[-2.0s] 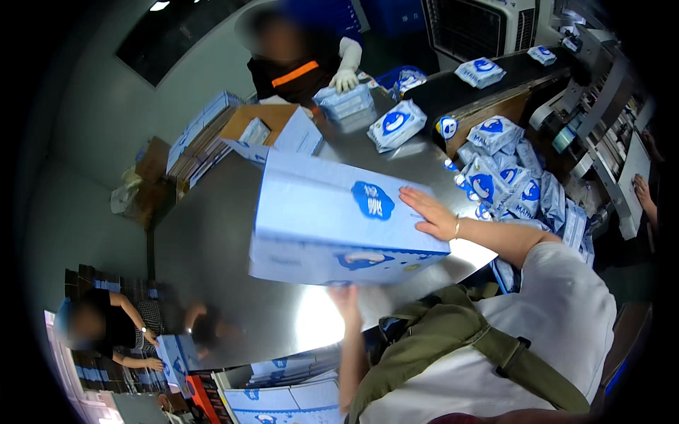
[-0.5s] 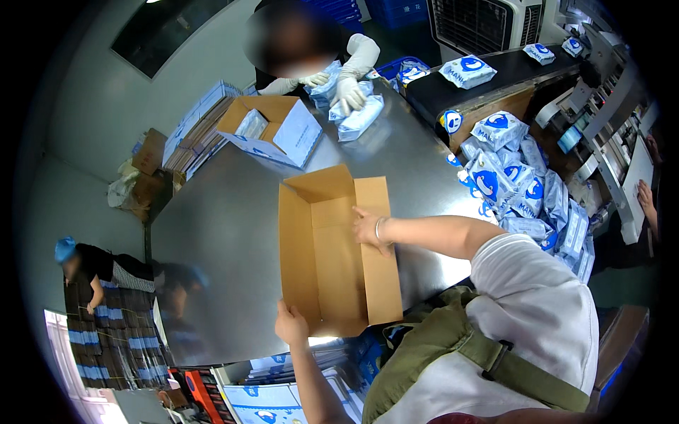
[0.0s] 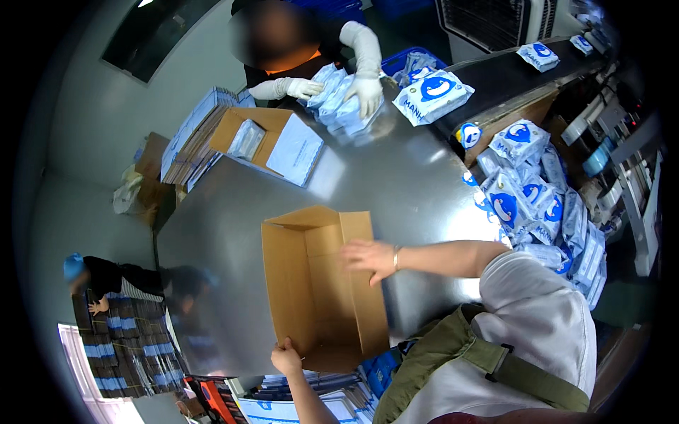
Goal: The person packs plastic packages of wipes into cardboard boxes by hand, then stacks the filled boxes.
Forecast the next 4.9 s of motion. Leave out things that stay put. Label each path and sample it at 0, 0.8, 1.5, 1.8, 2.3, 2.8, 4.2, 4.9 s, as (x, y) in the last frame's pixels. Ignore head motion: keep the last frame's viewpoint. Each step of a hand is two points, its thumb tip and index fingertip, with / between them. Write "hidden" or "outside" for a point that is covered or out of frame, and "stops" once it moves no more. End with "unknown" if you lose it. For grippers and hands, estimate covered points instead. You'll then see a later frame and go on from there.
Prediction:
blue printed cardboard box: (321, 288) (327, 286) (340, 284) (303, 288) (290, 298) stops
blue and white wipes pack: (433, 96) (420, 216) (337, 343) (291, 344) stops
blue and white wipes pack: (538, 56) (538, 56) (538, 56) (538, 56) (538, 56) (538, 56) (416, 309) (411, 290)
blue and white wipes pack: (581, 45) (581, 45) (581, 45) (581, 45) (581, 45) (389, 122) (396, 284) (391, 276)
blue and white wipes pack: hidden hidden hidden hidden (574, 41) (574, 41) (574, 41) (424, 83)
left hand: (289, 340)/(284, 346) (288, 336)/(286, 343) (293, 332)/(292, 335) (264, 336)/(259, 338) (393, 315)/(359, 301) (389, 325)/(354, 311) (394, 313)/(383, 285) (390, 317)/(384, 288)
right hand: (371, 281)/(349, 267) (437, 220)/(428, 196) (338, 342)/(325, 326) (405, 286)/(395, 265) (467, 140)/(454, 111) (405, 125)/(386, 114) (411, 241)/(399, 213) (433, 95)/(417, 84)

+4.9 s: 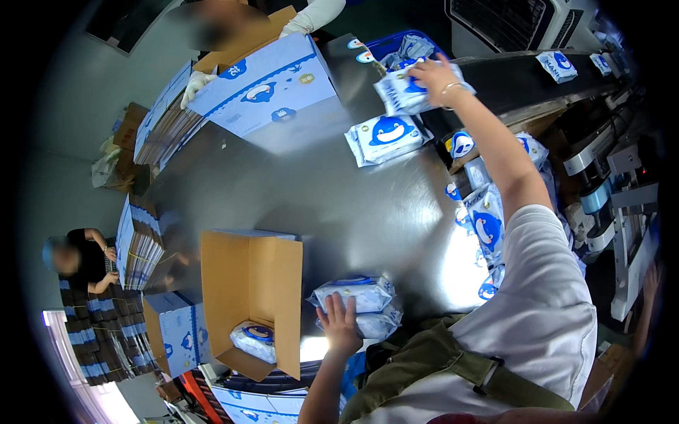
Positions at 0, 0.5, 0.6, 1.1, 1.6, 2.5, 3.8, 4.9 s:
blue printed cardboard box: (253, 302) (253, 302) (253, 302) (253, 302) (253, 302) (266, 307) (176, 331) (176, 331)
blue printed cardboard box: (265, 407) (265, 407) (265, 407) (265, 407) (265, 407) (265, 407) outside (269, 387)
blue and white wipes pack: (371, 322) (364, 325) (364, 327) (353, 316) (322, 339) (255, 333) (255, 333) hidden
blue and white wipes pack: (355, 294) (351, 297) (352, 299) (353, 291) (330, 329) (259, 316) (259, 316) hidden
blue and white wipes pack: (387, 138) (378, 251) (381, 270) (369, 245) (376, 261) (283, 272) (283, 272) hidden
blue and white wipes pack: (419, 88) (368, 245) (370, 269) (364, 233) (376, 259) (289, 251) (289, 251) hidden
left hand: (354, 325)/(349, 297) (354, 325)/(354, 296) (355, 325)/(356, 297) (354, 321)/(348, 313) (333, 342)/(312, 323) (289, 360)/(283, 345) outside (283, 394)/(261, 353)
right hand: (427, 91)/(410, 76) (396, 230)/(371, 211) (405, 263)/(382, 242) (370, 225)/(367, 201) (421, 217)/(393, 198) (295, 229)/(294, 227) (298, 385)/(291, 369) (354, 319)/(363, 307)

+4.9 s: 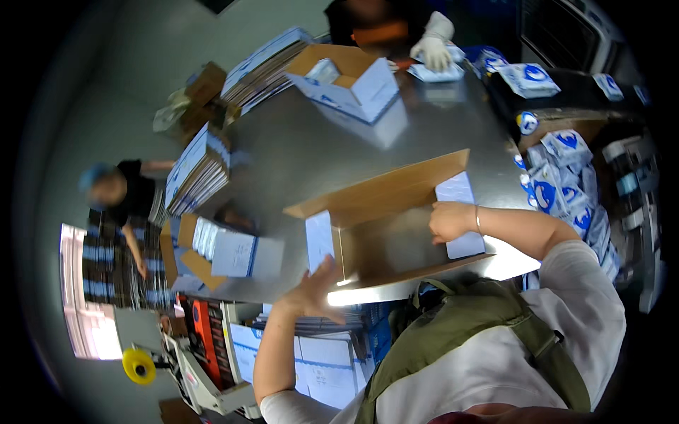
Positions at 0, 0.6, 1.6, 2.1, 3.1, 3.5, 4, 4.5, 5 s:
blue printed cardboard box: (387, 228) (399, 227) (406, 218) (402, 208) (368, 215) (364, 208) (355, 234) (350, 233) (336, 242)
blue and white wipes pack: hidden (625, 91) (625, 91) (625, 91) (485, 88) (467, 148) (365, 189) (341, 274) (341, 274)
left hand: (340, 312)/(331, 263) (364, 279)/(363, 270) (347, 264)/(332, 262) (336, 251)/(326, 250) (309, 262)/(301, 262) (309, 258)/(302, 260) (309, 250)/(305, 251) (312, 248)/(303, 252) (207, 408)/(212, 404)
right hand: (435, 243)/(443, 235) (441, 240)/(432, 202) (440, 231)/(434, 210) (450, 225)/(449, 174) (466, 123)/(453, 107) (480, 162)/(471, 142) (395, 179)/(383, 171) (367, 262)/(354, 246) (303, 341)/(297, 330)

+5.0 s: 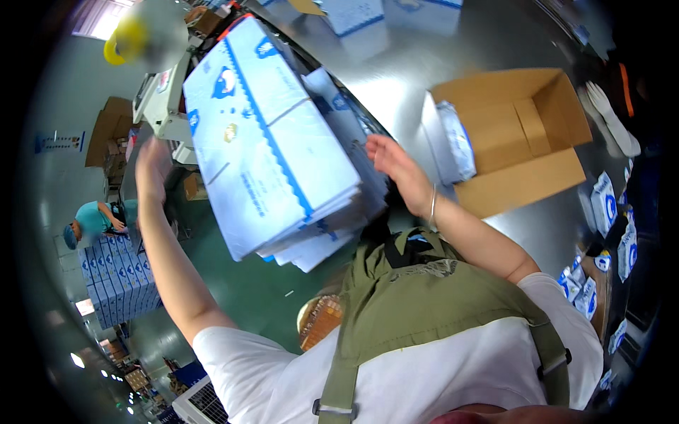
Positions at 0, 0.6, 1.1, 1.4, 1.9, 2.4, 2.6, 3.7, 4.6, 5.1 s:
blue printed cardboard box: (507, 140) (507, 140) (507, 140) (507, 140) (507, 140) (507, 140) (507, 140) (507, 140) (492, 81) (472, 78)
stack of flattened blue boxes: (271, 143) (275, 137) (296, 123) (285, 115) (287, 109) (289, 125) (281, 127) (262, 141) (562, 154) (562, 154)
blue and white wipes pack: hidden hidden hidden hidden hidden hidden hidden (623, 345) (623, 345) (656, 248)
left hand: (153, 139)/(161, 136) (229, 181)/(253, 173) (235, 166)/(257, 158) (236, 147)/(252, 137) (239, 140)/(253, 127) (282, 209)/(303, 198) (274, 203)/(296, 189) (218, 185)/(218, 179) (481, 165)/(490, 128) (565, 203)/(591, 182)

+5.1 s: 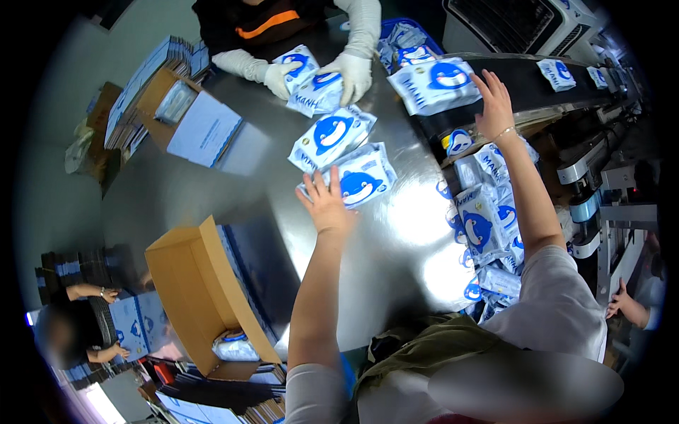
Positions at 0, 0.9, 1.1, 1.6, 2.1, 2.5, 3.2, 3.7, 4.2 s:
blue printed cardboard box: (212, 300) (212, 300) (212, 300) (212, 300) (212, 300) (212, 300) (212, 300) (212, 300) (230, 297)
blue and white wipes pack: (355, 180) (374, 296) (371, 300) (381, 299) (379, 300) (379, 301) (368, 298) (232, 341) (228, 324)
blue and white wipes pack: (435, 85) (372, 254) (366, 264) (360, 265) (362, 270) (364, 270) (368, 265) (236, 282) (227, 274)
blue and white wipes pack: (556, 73) (556, 73) (556, 73) (556, 73) (556, 73) (373, 152) (365, 238) (222, 256) (216, 254)
blue and white wipes pack: (597, 77) (597, 77) (597, 77) (597, 77) (478, 67) (372, 113) (328, 235) outside (178, 299)
left hand: (355, 212)/(332, 167) (355, 307)/(347, 279) (342, 284)/(309, 266) (374, 290)/(349, 261) (376, 293)/(352, 264) (377, 290)/(354, 263) (370, 298)/(365, 292) (264, 349)/(238, 329) (293, 325)/(263, 313)
right hand: (484, 110)/(473, 75) (378, 256)/(358, 234) (367, 265)/(356, 248) (470, 109)/(464, 86) (495, 79)/(482, 56) (376, 127)/(351, 107) (366, 217)/(343, 181) (247, 224)/(220, 165) (215, 236)/(213, 218)

